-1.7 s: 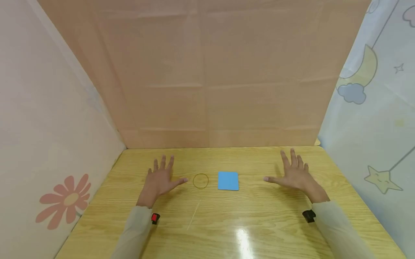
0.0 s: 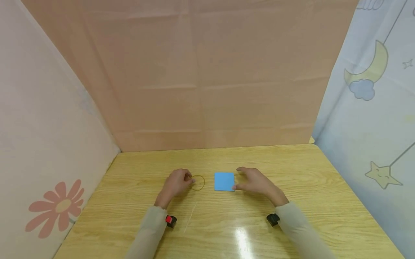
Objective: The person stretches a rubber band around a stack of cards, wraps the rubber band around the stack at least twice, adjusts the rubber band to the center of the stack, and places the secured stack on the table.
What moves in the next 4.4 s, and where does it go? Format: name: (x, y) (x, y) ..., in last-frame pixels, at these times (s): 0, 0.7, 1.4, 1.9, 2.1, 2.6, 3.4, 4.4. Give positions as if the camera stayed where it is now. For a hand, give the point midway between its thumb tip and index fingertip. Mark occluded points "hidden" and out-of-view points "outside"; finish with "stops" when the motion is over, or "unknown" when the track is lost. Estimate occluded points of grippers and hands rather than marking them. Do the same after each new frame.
right hand: (238, 179) (233, 182) (231, 183) (231, 185) (230, 185) (230, 183) (232, 182) (237, 180)

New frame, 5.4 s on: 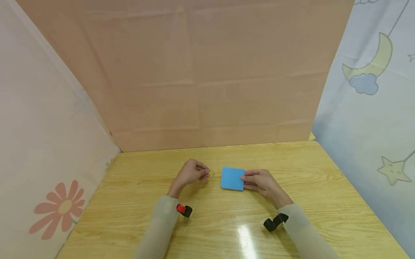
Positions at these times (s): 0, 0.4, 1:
tan rubber band: (209, 175) (216, 170) (220, 171)
left hand: (212, 173) (219, 168) (223, 170)

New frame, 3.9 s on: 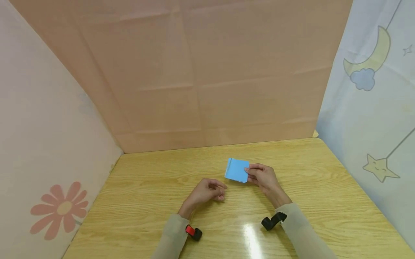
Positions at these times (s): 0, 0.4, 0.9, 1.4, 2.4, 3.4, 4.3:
stack of blue square cards: (237, 170) (237, 171) (238, 172) (239, 165) (231, 181) stops
tan rubber band: (228, 173) (231, 176) (233, 176) (230, 163) (221, 181) stops
left hand: (228, 193) (237, 199) (243, 190) (231, 175) (224, 179) (224, 176) (225, 174)
right hand: (250, 170) (249, 170) (250, 172) (253, 166) (243, 179) stops

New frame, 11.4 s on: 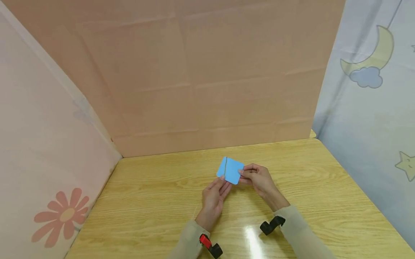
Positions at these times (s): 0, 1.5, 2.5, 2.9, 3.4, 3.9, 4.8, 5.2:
stack of blue square cards: (230, 170) (228, 171) (227, 169) (228, 170) (228, 172) (228, 174) (227, 179) (228, 179)
tan rubber band: (225, 168) (224, 170) (223, 167) (225, 167) (223, 170) (222, 173) (222, 179) (223, 180)

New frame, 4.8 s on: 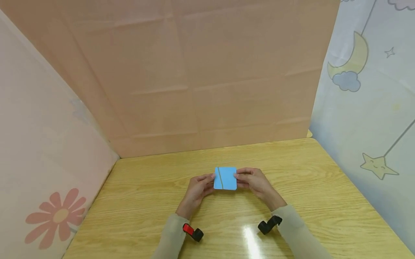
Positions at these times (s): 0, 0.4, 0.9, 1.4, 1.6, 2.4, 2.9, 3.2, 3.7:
stack of blue square cards: (225, 178) (227, 179) (226, 182) (226, 184) (226, 185) (227, 190) (224, 184) stops
tan rubber band: (220, 178) (221, 180) (220, 182) (220, 185) (220, 186) (222, 190) (219, 184) (219, 183) (218, 187)
left hand: (218, 177) (219, 178) (219, 180) (219, 182) (219, 183) (221, 188) (219, 183) stops
right hand: (239, 175) (239, 176) (237, 178) (236, 179) (237, 177) (228, 170) (220, 168) (218, 171) (217, 178)

